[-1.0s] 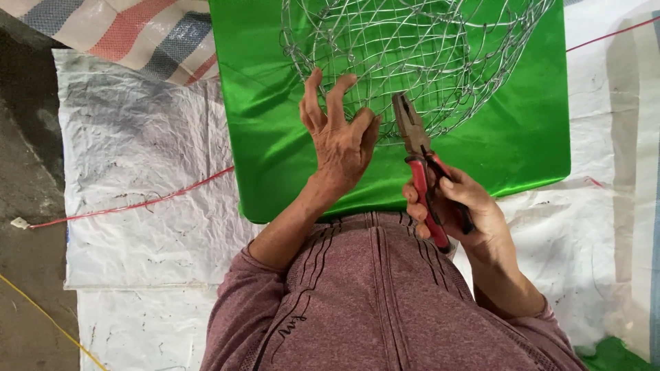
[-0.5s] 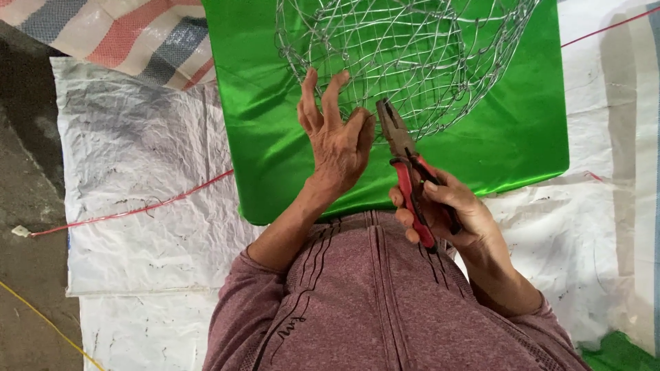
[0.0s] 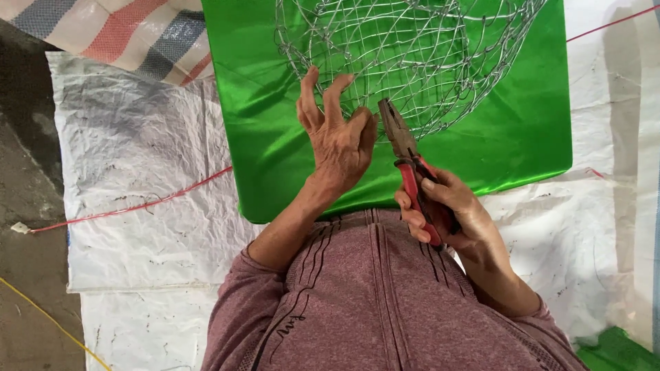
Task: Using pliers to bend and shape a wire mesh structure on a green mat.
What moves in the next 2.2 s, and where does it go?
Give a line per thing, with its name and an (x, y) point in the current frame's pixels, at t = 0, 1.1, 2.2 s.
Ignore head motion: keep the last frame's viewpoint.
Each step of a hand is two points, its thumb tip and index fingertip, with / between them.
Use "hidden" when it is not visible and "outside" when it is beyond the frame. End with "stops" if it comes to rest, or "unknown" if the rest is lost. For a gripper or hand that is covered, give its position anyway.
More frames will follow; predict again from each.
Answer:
red and black pliers: (411, 168) (403, 170) (479, 113)
wire mesh basket: (402, 57) (403, 59) (405, 24)
left hand: (375, 113)/(366, 125) (377, 114)/(370, 122) (420, 65)/(409, 50)
right hand: (423, 187)/(403, 170) (413, 191)/(393, 172) (507, 138)/(477, 128)

